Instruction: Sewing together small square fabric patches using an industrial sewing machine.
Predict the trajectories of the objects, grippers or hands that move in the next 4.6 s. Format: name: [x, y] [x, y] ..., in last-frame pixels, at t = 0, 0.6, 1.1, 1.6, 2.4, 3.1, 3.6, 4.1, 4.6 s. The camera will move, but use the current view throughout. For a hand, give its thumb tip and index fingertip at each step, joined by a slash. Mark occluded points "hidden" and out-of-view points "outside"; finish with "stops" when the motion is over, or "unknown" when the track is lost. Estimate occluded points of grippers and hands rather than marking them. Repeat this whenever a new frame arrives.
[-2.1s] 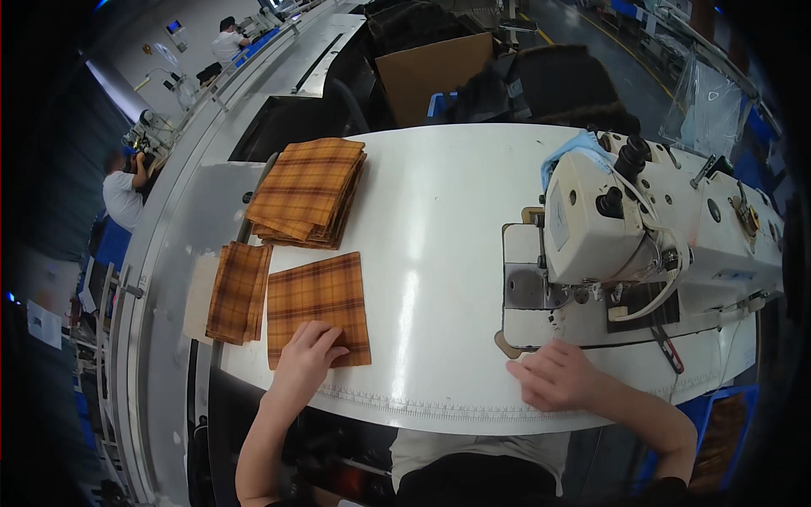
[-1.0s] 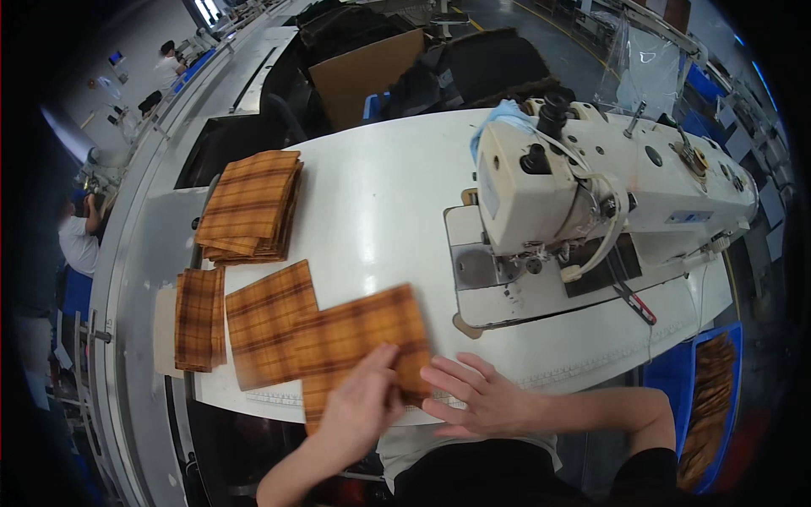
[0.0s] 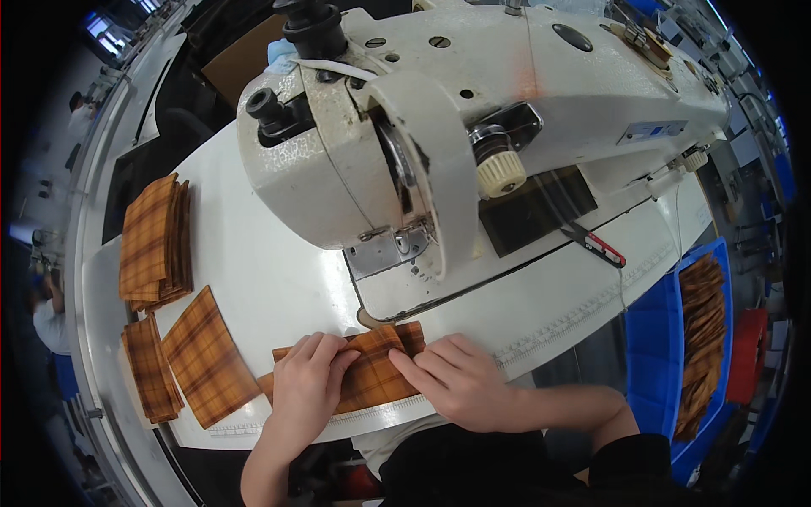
orange plaid fabric patch: [348, 369] [344, 379] [349, 378] [349, 379] [343, 380] [325, 320] [329, 315] [298, 318] [298, 303]
left hand: [355, 355]/[337, 352] [364, 359]/[351, 355] [361, 358]/[343, 356] [367, 363]/[345, 361] [370, 364]/[347, 363] [382, 327]/[388, 290] [373, 306]/[380, 276] [368, 326]/[380, 306] [355, 289]/[360, 262]
right hand: [426, 382]/[397, 353] [418, 420]/[407, 386] [416, 428]/[402, 391] [420, 432]/[406, 398] [422, 430]/[411, 397] [425, 369]/[419, 326] [418, 332]/[413, 282] [429, 326]/[441, 305] [428, 304]/[437, 282]

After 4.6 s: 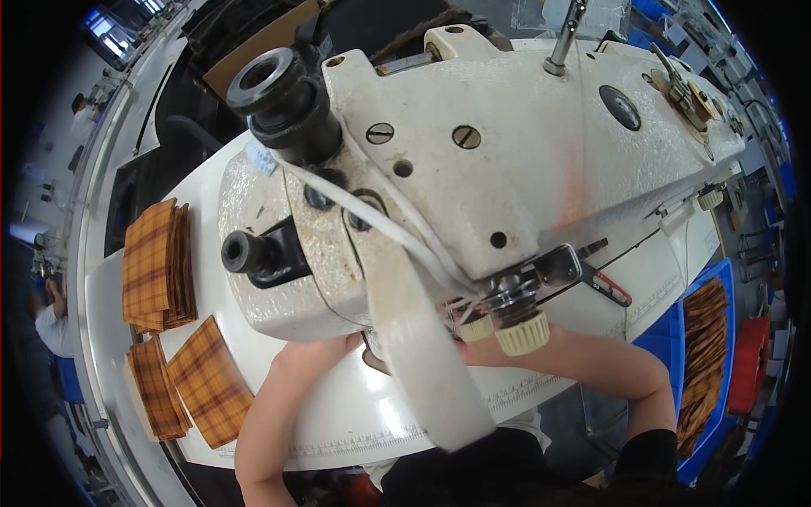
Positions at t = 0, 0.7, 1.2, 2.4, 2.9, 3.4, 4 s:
orange plaid fabric patch: [305, 335] [305, 314] [351, 368] [315, 371] [328, 357] [305, 360] [316, 356]
left hand: [363, 320]/[368, 294] [308, 322]/[302, 301] [376, 341]/[378, 318] [372, 371]/[410, 336] [389, 350]/[396, 323] [384, 337]/[381, 321] [387, 338]/[383, 329]
right hand: [435, 339]/[445, 317] [439, 375]/[434, 355] [431, 398]/[413, 363] [434, 383]/[421, 351] [428, 359]/[437, 331] [427, 353]/[464, 337] [432, 348]/[463, 330]

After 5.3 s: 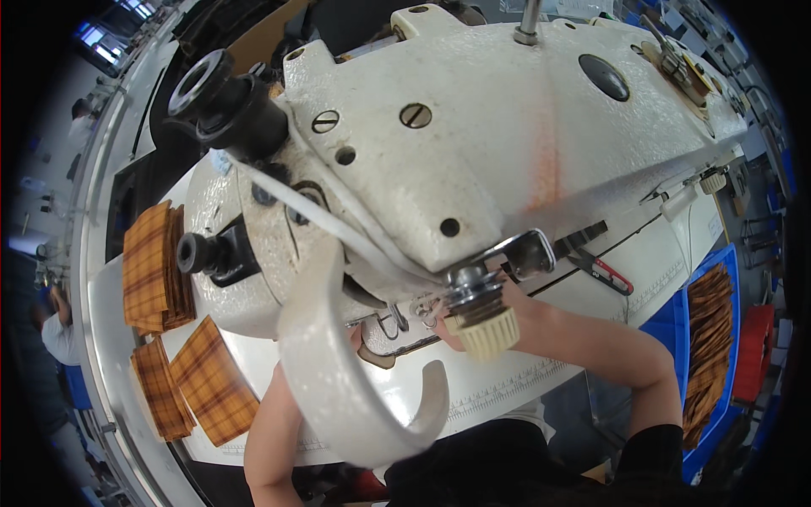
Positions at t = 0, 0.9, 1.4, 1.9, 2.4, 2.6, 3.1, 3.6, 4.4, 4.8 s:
orange plaid fabric patch: [213, 382] [213, 382] [214, 382] [95, 418] [346, 400] [361, 409] [341, 397] [352, 400] [355, 397] [349, 396]
left hand: [344, 325]/[349, 312] [169, 400]/[158, 391] [243, 405]/[238, 395] [95, 435]/[87, 414] [411, 449]/[394, 418] [330, 458]/[336, 432] [357, 381]/[334, 381] [363, 374]/[354, 370] [364, 375]/[353, 373] [370, 376]/[380, 360]
right hand: [442, 322]/[452, 313] [451, 316]/[421, 310] [323, 410]/[281, 398] [285, 426]/[247, 403] [438, 429]/[409, 413] [442, 428]/[414, 413] [407, 403]/[402, 381] [421, 433]/[403, 407] [421, 434]/[409, 404] [424, 433]/[415, 399]

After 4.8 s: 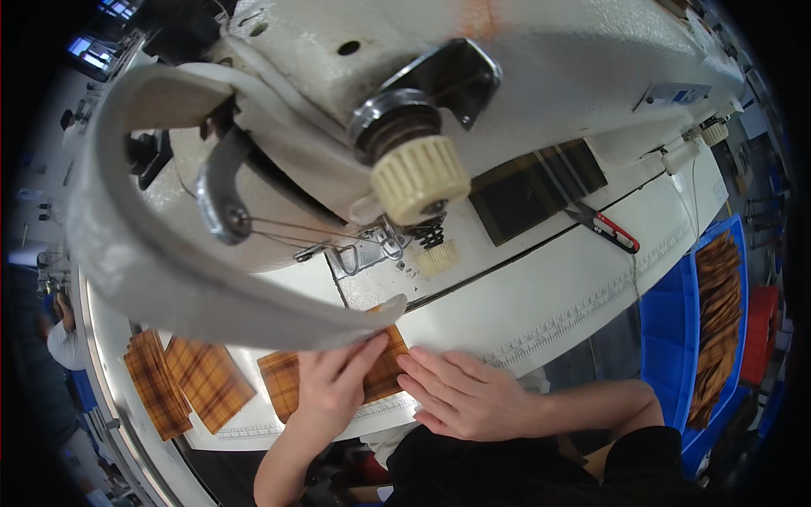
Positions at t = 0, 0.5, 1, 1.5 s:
orange plaid fabric patch: [335, 371] [295, 322] [291, 326] [287, 330]
left hand: [358, 350]/[368, 331] [366, 313]/[365, 290] [362, 305]/[367, 276] [361, 328]/[376, 296]
right hand: [420, 411]/[408, 374] [411, 357]/[402, 299] [408, 344]/[403, 281] [419, 331]/[431, 302]

